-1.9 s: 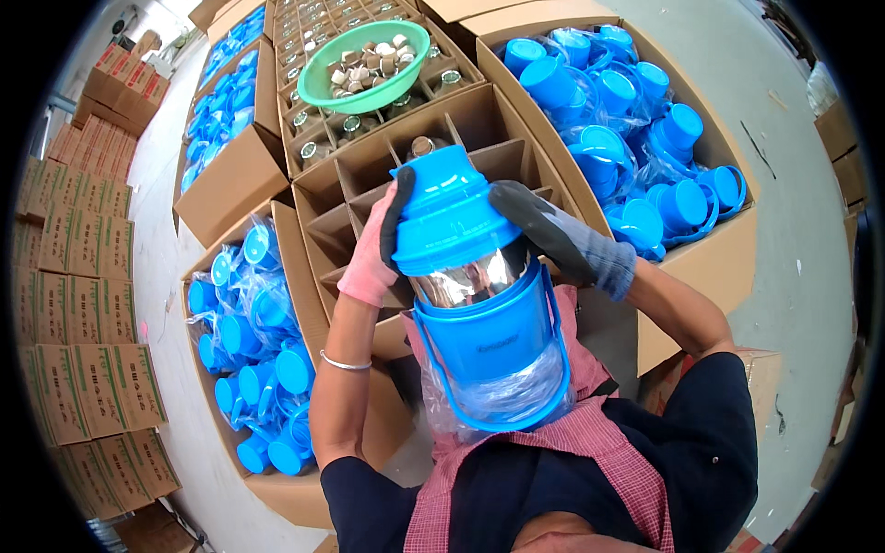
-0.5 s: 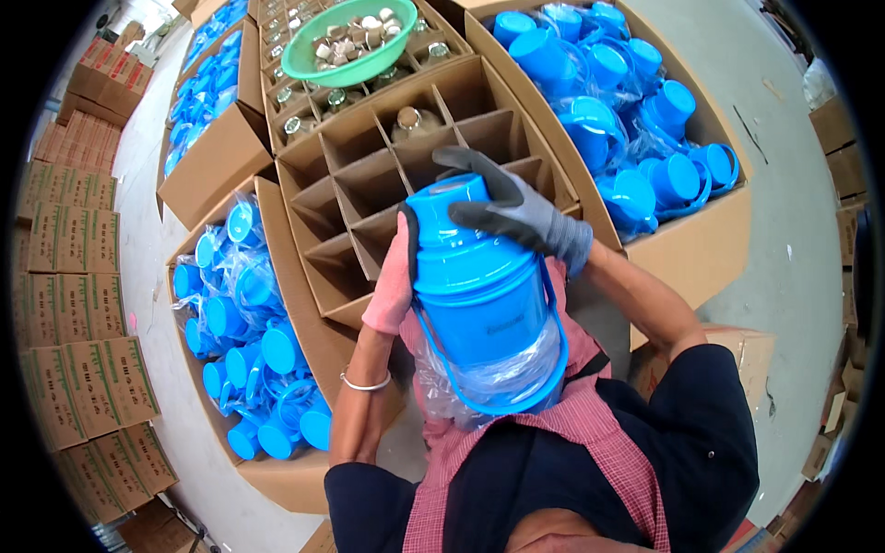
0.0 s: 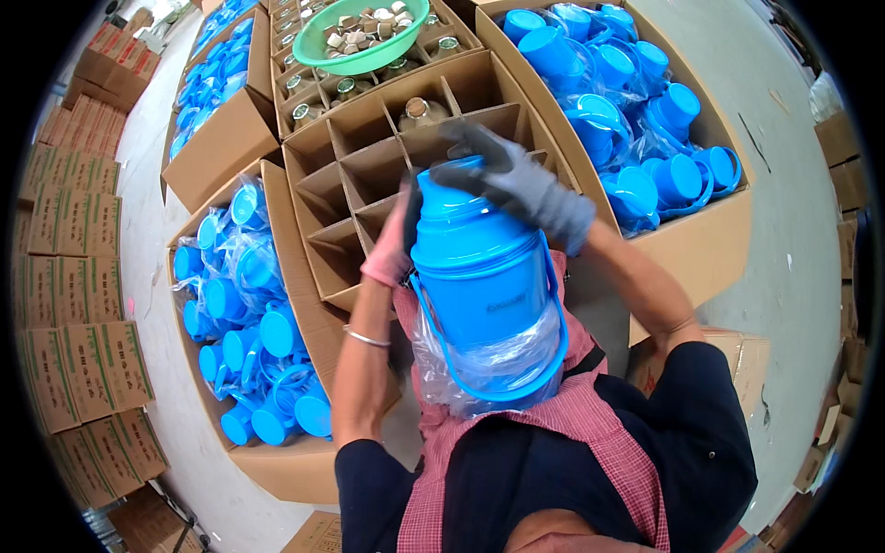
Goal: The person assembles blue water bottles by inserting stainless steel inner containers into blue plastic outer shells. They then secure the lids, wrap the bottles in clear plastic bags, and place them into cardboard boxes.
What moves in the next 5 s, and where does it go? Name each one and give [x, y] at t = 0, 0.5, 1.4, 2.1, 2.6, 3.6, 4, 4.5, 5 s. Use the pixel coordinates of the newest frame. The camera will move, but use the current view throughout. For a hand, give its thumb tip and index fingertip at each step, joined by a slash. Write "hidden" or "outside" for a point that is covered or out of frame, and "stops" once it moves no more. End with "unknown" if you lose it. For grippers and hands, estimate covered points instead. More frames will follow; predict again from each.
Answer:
blue thermos bottle in clear bag: [484, 293] [481, 295] [605, 368] [604, 423] [599, 436] [559, 411] [536, 374] [510, 329] [548, 293]
blue screw-on shoulder lid: [467, 218] [474, 218] [583, 234] [607, 274] [619, 298] [550, 307] [457, 237] hidden hidden
left hand: [410, 181]/[438, 181] [439, 206]/[442, 183] [542, 376]/[542, 323] [556, 396]/[544, 352] [503, 355]/[516, 344] [572, 390]/[613, 383] [518, 328]/[538, 312] [393, 279]/[390, 257] [387, 315]/[379, 298]
right hand: [446, 180]/[452, 139] [455, 184]/[437, 169] [569, 185]/[566, 153] [598, 239]/[574, 183] [613, 262]/[585, 208] [536, 285]/[509, 215] [524, 230]/[520, 156] [602, 341]/[577, 346] [589, 248]/[579, 211]

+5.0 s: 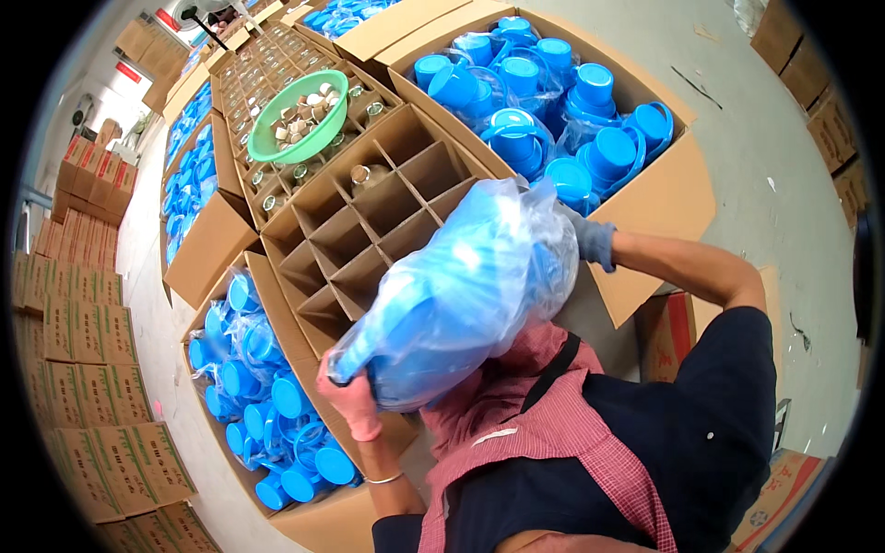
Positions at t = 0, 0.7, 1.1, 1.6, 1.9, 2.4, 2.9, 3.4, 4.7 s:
blue thermos bottle in clear bag: [456, 293] [537, 120] [589, 103] [555, 113] [543, 126] stops
blue screw-on shoulder lid: hidden [550, 229] [619, 97] [555, 98] [556, 108] [556, 108] [556, 108] [556, 108] hidden
blue thermos bottle in clear bag: [517, 147] [517, 147] [517, 147] [517, 147] [510, 143] [527, 91] [483, 174] [461, 284] [420, 254]
blue cup cap: [514, 133] [514, 133] [514, 133] [514, 133] [503, 118] [534, 56] outside [409, 170] [560, 102]
left hand: [356, 356]/[347, 344] [468, 186]/[480, 174] [577, 131]/[595, 127] [479, 219]/[489, 208] [448, 237]/[463, 230] [523, 151]/[477, 124] [324, 162]/[362, 140] [432, 362]/[425, 340] [353, 213]/[362, 194]
right hand: [511, 245]/[490, 217] [623, 154]/[628, 108] [623, 107]/[642, 65] [541, 101]/[534, 74] [508, 140]/[504, 123] [542, 53]/[544, 35] outside [447, 159]/[436, 150] [558, 102]/[566, 86]

